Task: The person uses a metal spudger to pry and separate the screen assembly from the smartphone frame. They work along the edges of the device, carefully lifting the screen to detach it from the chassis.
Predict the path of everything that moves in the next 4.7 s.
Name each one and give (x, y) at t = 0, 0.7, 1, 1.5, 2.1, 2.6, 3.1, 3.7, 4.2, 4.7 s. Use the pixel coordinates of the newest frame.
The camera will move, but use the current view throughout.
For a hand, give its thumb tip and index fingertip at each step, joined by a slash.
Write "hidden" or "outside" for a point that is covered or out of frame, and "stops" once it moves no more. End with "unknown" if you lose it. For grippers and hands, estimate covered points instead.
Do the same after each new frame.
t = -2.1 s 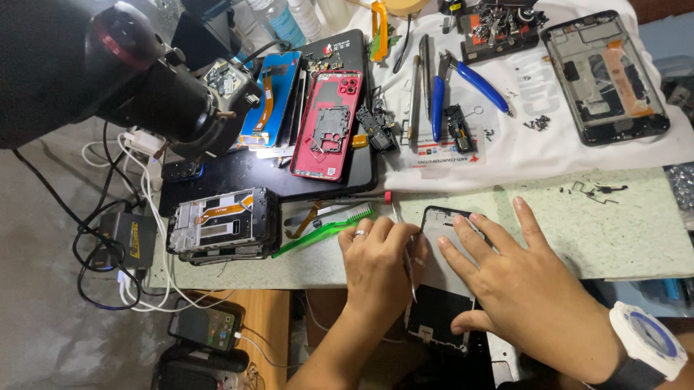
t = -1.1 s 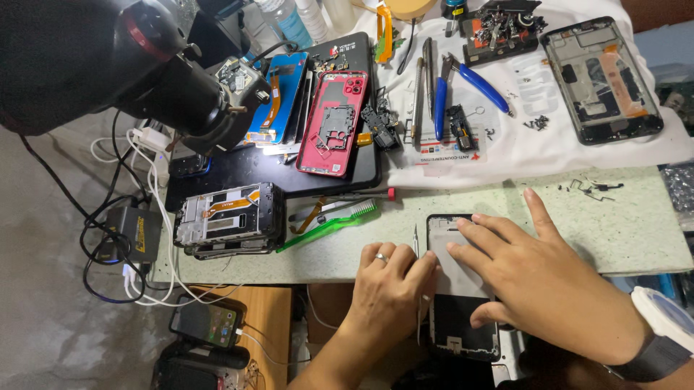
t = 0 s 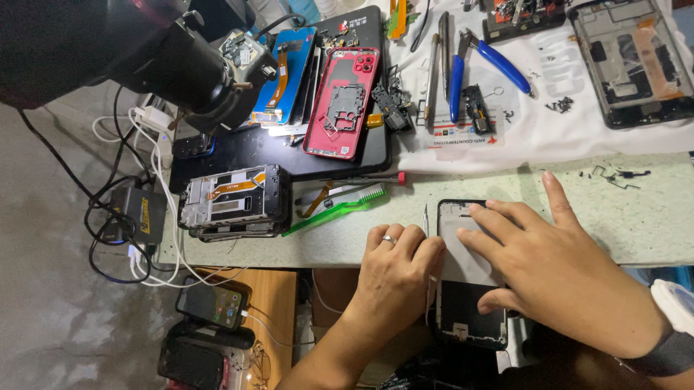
phone frame with gray and black backing: (471, 274) (470, 275) (472, 272) (473, 273) (473, 270) (472, 270) (469, 272) (466, 259) (468, 271) (465, 271)
metal spudger: (428, 269) (410, 279) (411, 276) (412, 278) (413, 277) (414, 277) (416, 276) (422, 268) (414, 262) (432, 276)
left hand: (435, 263)/(439, 244) (441, 275)/(431, 260) (443, 274)/(432, 256) (444, 274)/(432, 260) (443, 273)/(432, 259) (441, 270)/(432, 257) (439, 255)/(426, 263) (439, 248)/(426, 256) (433, 251)/(446, 222) (443, 252)/(447, 224)
right hand: (484, 306)/(468, 229) (442, 227)/(451, 201) (440, 244)/(437, 220) (438, 224)/(441, 216) (444, 208)/(444, 198) (452, 199)/(451, 190) (472, 201)/(478, 198) (457, 270)/(464, 213) (467, 282)/(449, 226) (465, 281)/(454, 231)

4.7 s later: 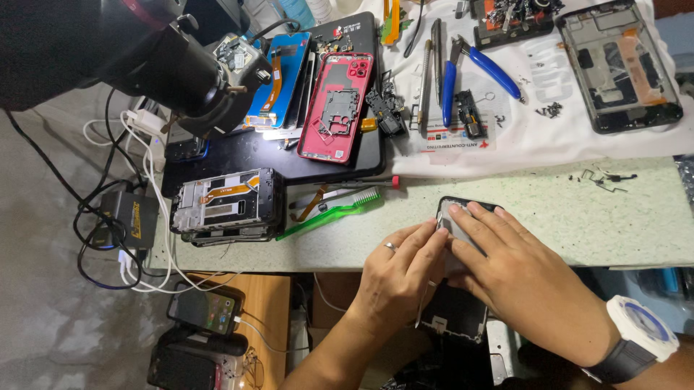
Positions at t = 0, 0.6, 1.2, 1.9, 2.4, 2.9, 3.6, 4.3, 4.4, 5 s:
metal spudger: (427, 276) (428, 270) (431, 270) (435, 274) (404, 273) (415, 275) (421, 271) (418, 264) (412, 260) (406, 257)
left hand: (438, 253)/(442, 225) (434, 256)/(441, 228) (440, 261)/(443, 227) (442, 272)/(445, 230) (424, 252)/(427, 234) (429, 255)/(430, 237) (428, 255)/(433, 232) (432, 240)/(428, 235) (426, 241)/(427, 233) (424, 240)/(421, 235)
right hand: (459, 281)/(448, 232) (459, 280)/(453, 231) (461, 279)/(452, 230) (465, 283)/(453, 231) (463, 287)/(445, 237) (463, 293)/(441, 240) (463, 292)/(443, 237) (465, 294)/(445, 239) (466, 295)/(445, 240) (448, 305)/(449, 237)

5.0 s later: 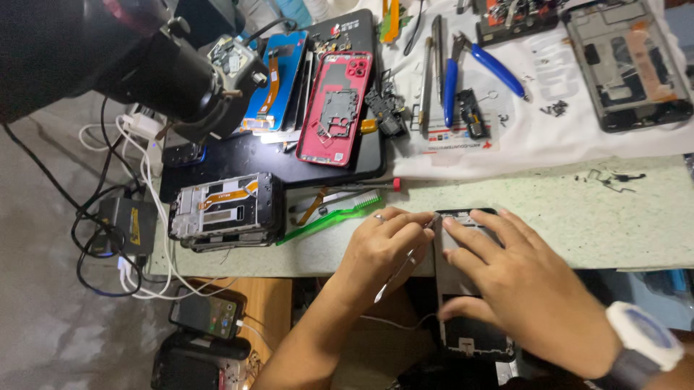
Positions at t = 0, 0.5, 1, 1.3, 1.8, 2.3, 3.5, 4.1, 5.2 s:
phone frame with gray and black backing: (468, 284) (496, 246) (499, 247) (501, 242) (500, 241) (501, 243) (507, 248) stops
metal spudger: (406, 261) (406, 278) (406, 279) (416, 263) (403, 285) (414, 275) (409, 276) (401, 290) (433, 263)
left hand: (425, 244)/(421, 240) (419, 263)/(422, 247) (423, 260)/(424, 247) (432, 244)/(437, 228) (418, 264)/(422, 252) (434, 249)/(432, 242) (433, 256)/(428, 254) (424, 264)/(426, 254) (446, 243)/(449, 227)
right hand: (448, 311)/(450, 241) (479, 290)/(454, 247) (486, 292)/(462, 258) (485, 290)/(464, 258) (494, 293)/(471, 266) (495, 293)/(468, 263) (498, 292)/(466, 260) (497, 292)/(469, 264) (497, 293)/(473, 263)

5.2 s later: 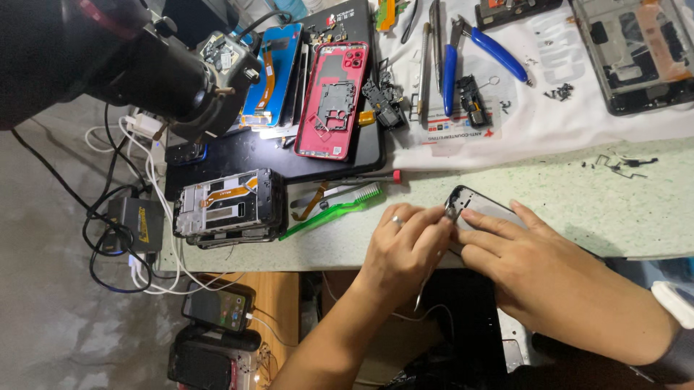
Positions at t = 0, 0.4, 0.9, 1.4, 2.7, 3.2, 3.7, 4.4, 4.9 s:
phone frame with gray and black backing: (510, 245) (511, 244) (511, 244) (518, 240) (514, 261) (513, 259) (509, 257) (515, 246) (515, 246)
metal spudger: (430, 260) (426, 257) (420, 241) (417, 260) (421, 269) stops
left hand: (444, 238)/(446, 223) (439, 243)/(445, 227) (439, 224)/(440, 214) (439, 241)/(445, 233) (438, 250)/(442, 240) (434, 258)/(441, 240) (434, 255)/(442, 237) (438, 246)/(440, 235) (439, 241)/(441, 233)
right hand: (499, 287)/(472, 257) (500, 288)/(477, 264) (502, 291)/(478, 270) (495, 292)/(487, 274) (473, 212)/(467, 201) (471, 210)/(469, 200) (467, 210)/(463, 200) (468, 194)/(471, 178) (587, 163)/(588, 148)

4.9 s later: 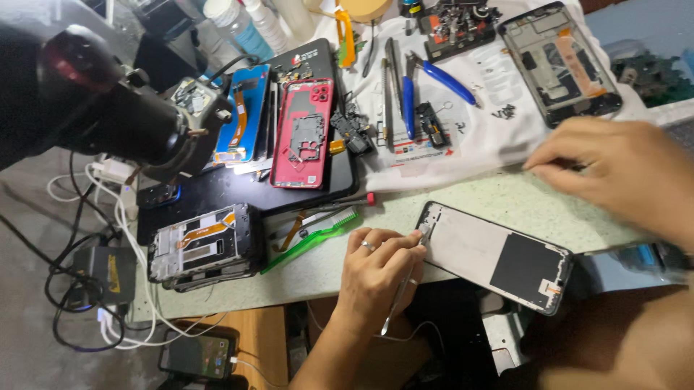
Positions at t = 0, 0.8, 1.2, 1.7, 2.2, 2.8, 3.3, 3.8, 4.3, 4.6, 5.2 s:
metal spudger: (402, 285) (406, 285) (402, 279) (416, 271) (422, 266) (404, 257) (414, 260) (409, 293) (407, 299) (408, 300) (422, 291)
left hand: (418, 259)/(419, 251) (419, 263)/(422, 251) (422, 250)/(417, 244) (427, 239)/(422, 235) (435, 233)/(429, 227) (420, 238)/(423, 231) (422, 248)/(432, 232) (418, 267)/(420, 254) (421, 269)/(418, 256) (419, 270)/(419, 257) (425, 267)/(426, 251)
right hand: (539, 177)/(538, 163) (465, 275)/(458, 220) (462, 290)/(449, 230) (463, 284)/(448, 229) (460, 284)/(446, 231) (469, 286)/(449, 242) (469, 284)/(449, 235) stops

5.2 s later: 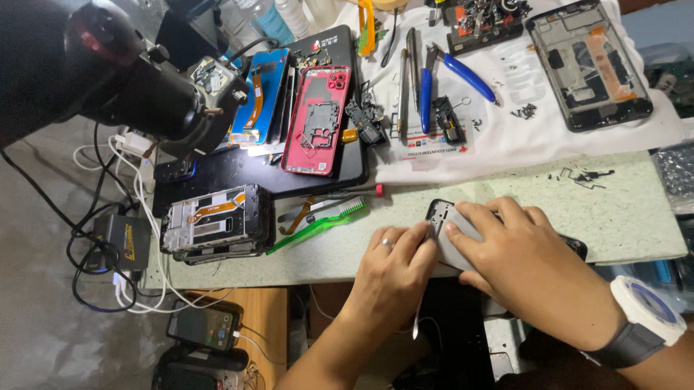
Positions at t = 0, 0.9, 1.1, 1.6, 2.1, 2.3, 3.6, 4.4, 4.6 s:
phone frame with gray and black backing: (501, 249) (502, 251) (497, 255) (496, 260) (495, 260) (495, 259) (495, 263) (496, 255) (498, 254)
metal spudger: (423, 284) (409, 273) (412, 284) (407, 297) (410, 293) (410, 288) (415, 284) (395, 283) (394, 273)
left hand: (427, 261)/(429, 245) (417, 251)/(420, 233) (426, 261)/(425, 246) (420, 267)/(421, 255) (420, 261)/(421, 250) (419, 266)/(422, 247) (425, 266)/(423, 247) (410, 263)/(413, 250) (413, 254)/(412, 246)
right hand: (470, 281)/(451, 229) (471, 284)/(451, 233) (468, 287)/(447, 239) (471, 296)/(445, 250) (470, 298)/(444, 249) (469, 295)/(443, 250) (468, 297)/(441, 252) (477, 293)/(447, 252) (482, 296)/(446, 255)

